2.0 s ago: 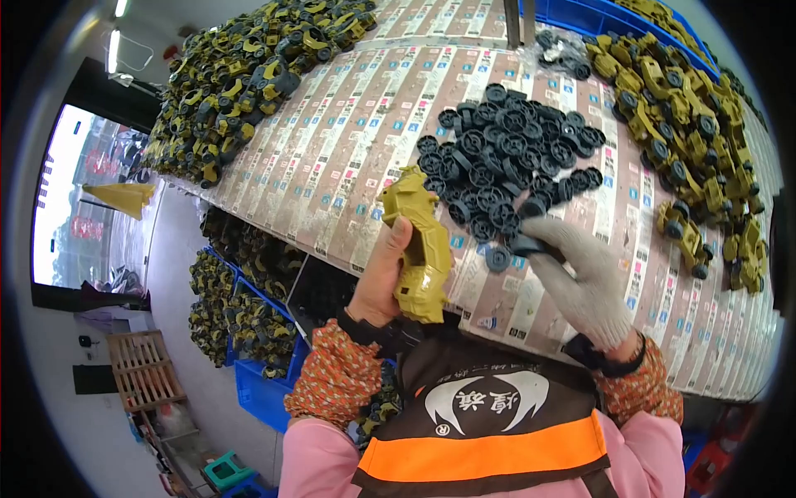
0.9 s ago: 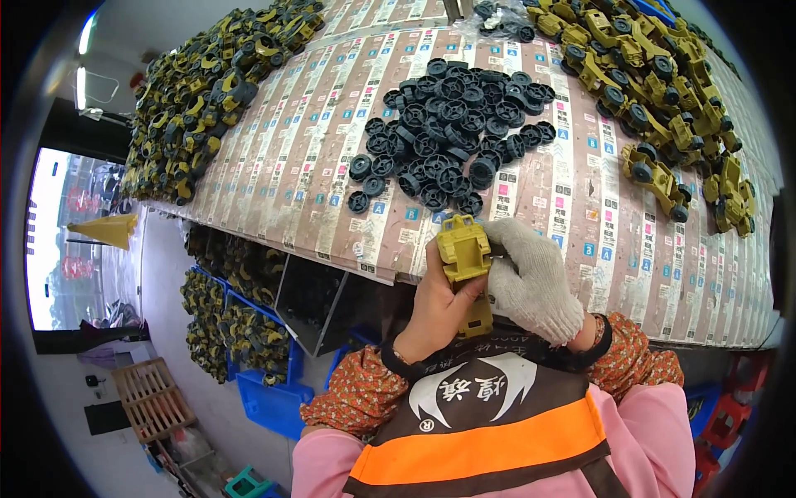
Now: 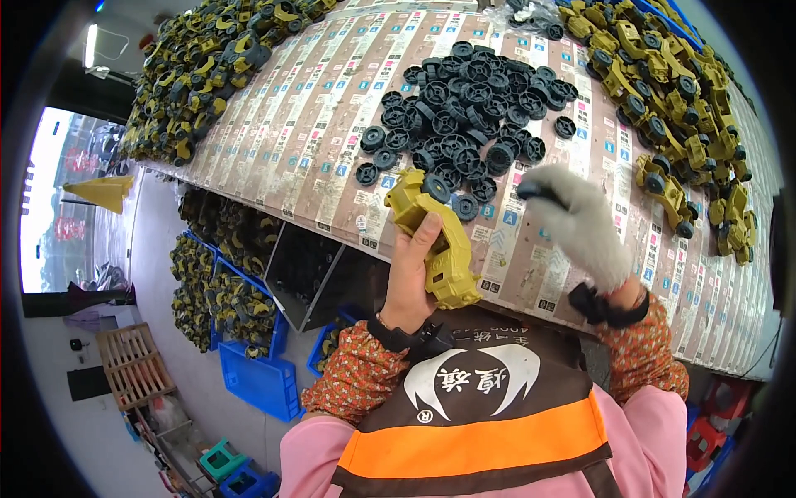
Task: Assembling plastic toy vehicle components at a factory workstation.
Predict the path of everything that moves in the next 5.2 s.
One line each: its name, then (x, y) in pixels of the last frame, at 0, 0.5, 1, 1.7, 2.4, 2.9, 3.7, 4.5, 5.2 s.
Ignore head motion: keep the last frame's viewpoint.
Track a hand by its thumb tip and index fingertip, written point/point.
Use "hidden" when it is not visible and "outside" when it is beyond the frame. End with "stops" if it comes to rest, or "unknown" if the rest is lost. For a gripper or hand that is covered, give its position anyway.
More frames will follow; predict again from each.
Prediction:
yellow toy vehicle body: (435, 240) (432, 237) (441, 236) (442, 246) (499, 240) (464, 235) (473, 281) (448, 258) (443, 250)
black toy wheel: (437, 188) (429, 187) (439, 193) (453, 201) hidden hidden hidden hidden hidden
black toy wheel: (532, 190) (488, 264) (480, 279) (470, 298) hidden hidden (444, 250) hidden hidden
black toy wheel: (500, 157) (500, 157) (500, 157) (500, 157) (555, 172) (517, 212) (486, 238) (447, 199) hidden
black toy wheel: (532, 149) (532, 149) (532, 149) (532, 149) (532, 149) (532, 149) (532, 149) (540, 147) (491, 265)
left hand: (434, 215)/(439, 205) (434, 214)/(423, 198) (458, 225)/(414, 190) (441, 234)/(430, 201) (440, 248)/(427, 181) (438, 227)/(410, 189) (475, 254)/(454, 213) (425, 213)/(439, 200) (442, 212)/(397, 177)
right hand: (538, 200)/(528, 183) (493, 280)/(490, 251) (499, 293)/(485, 263) (522, 160)/(506, 135) (562, 173)/(550, 169) (535, 213)/(527, 200) (498, 250)/(490, 217) (544, 153)/(546, 139) (495, 279)/(493, 252)

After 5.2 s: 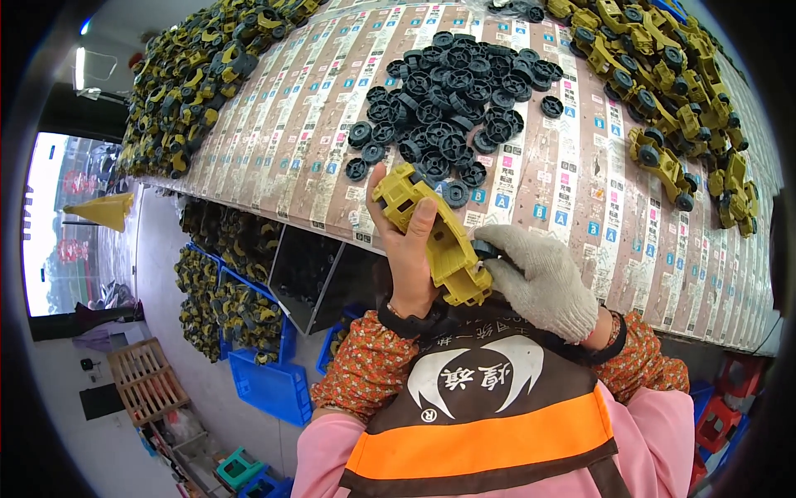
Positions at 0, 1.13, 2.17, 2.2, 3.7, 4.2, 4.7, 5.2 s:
yellow toy vehicle body: (435, 237) (687, 123) hidden hidden hidden hidden hidden hidden
left hand: (430, 198)/(384, 167) (466, 199)/(440, 147) (318, 258)/(313, 247) (315, 257)/(310, 247) (287, 161)/(288, 158) (275, 165)/(278, 160) (286, 161)/(290, 155) (282, 167)/(285, 159)
right hand: (491, 263)/(486, 236) (680, 165)/(673, 161) (562, 246)/(544, 213) (545, 259)/(522, 227) (460, 229)/(499, 190) (457, 236)/(481, 190) (472, 232)/(504, 191) (470, 238)/(497, 193)

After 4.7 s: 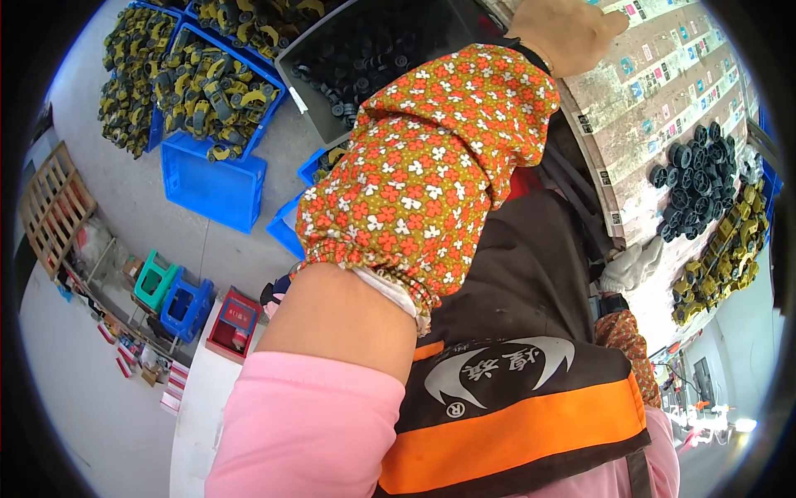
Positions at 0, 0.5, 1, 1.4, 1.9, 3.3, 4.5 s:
left hand: (597, 28)/(602, 24) (594, 32)/(600, 26) (575, 40)/(583, 28) (570, 37)/(578, 28) (572, 38)/(582, 30) outside outside

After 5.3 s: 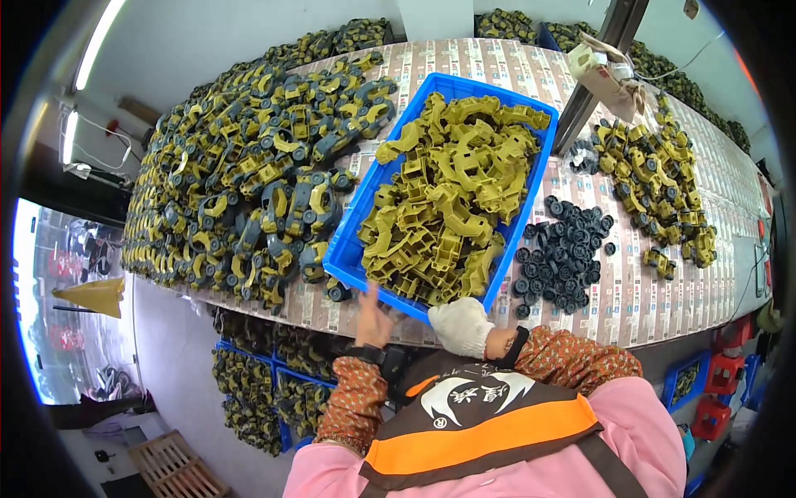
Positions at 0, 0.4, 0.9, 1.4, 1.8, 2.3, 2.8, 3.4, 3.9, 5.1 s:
blue plastic crate with a paper label: (445, 202) (442, 228) (444, 235) (475, 237) (458, 235) (452, 242) (464, 224) (472, 185) (506, 167) (411, 280)
batch of yellow toy bodies: (448, 197) (448, 218) (447, 227) (446, 240) (380, 251) (364, 266) (373, 263) stops
left hand: (371, 284)/(377, 279) (406, 310)/(380, 305) (408, 300)/(394, 302) (475, 316)/(481, 319) (447, 304)/(457, 310) (430, 303)/(454, 308) (435, 292)/(454, 291) (465, 264)/(490, 271) (518, 259)/(529, 279) (430, 362)/(455, 320)
right hand: (443, 328)/(444, 321) (514, 235)/(524, 225) (515, 227)/(518, 223) (496, 155)/(514, 147) (401, 162)/(448, 139) (386, 188)/(378, 172) (391, 181)/(400, 169) (349, 177)/(359, 157) (367, 174)/(380, 147) unknown

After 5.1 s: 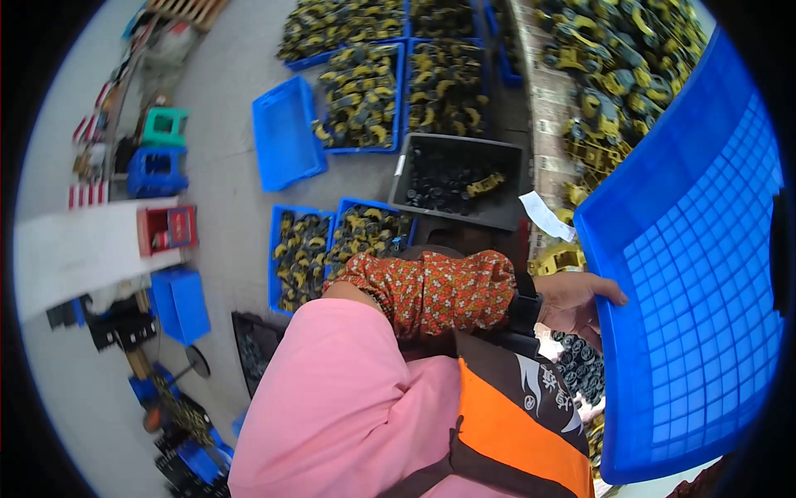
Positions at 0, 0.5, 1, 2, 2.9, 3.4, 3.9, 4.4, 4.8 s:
blue plastic crate with a paper label: (690, 293) (714, 275) (545, 249) (392, 187) (278, 256) (269, 275) (292, 269) (311, 277) (315, 267)
left hand: (626, 298)/(628, 306) (598, 332)/(608, 307) (440, 306)/(461, 282) (396, 324)/(415, 311) (285, 334)/(300, 348) (259, 360)/(263, 354) (260, 370)/(252, 365) (256, 370)/(248, 371) (245, 373)/(244, 366)

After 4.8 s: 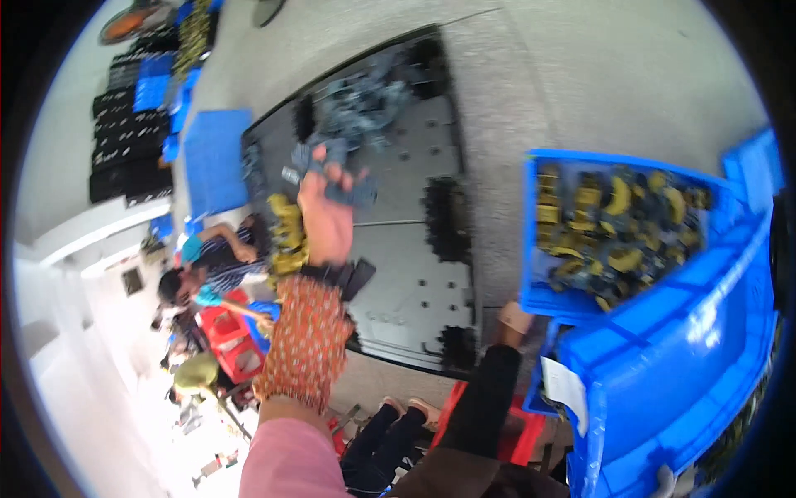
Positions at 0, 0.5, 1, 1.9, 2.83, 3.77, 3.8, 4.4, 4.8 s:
blue plastic crate with a paper label: (672, 367) (711, 229) (711, 182) (748, 181) (748, 181) (748, 181) (748, 181) (748, 181) hidden
gray plastic toy cab part: (330, 178) (543, 377) (518, 408) (622, 492) outside outside outside outside outside
left hand: (311, 173)/(324, 151) (553, 370)/(556, 371) (528, 396)/(529, 393) (615, 494)/(632, 488) outside outside outside outside outside
right hand: (657, 419)/(652, 404) (732, 327)/(732, 318) (755, 245)/(755, 240) outside outside outside outside outside outside

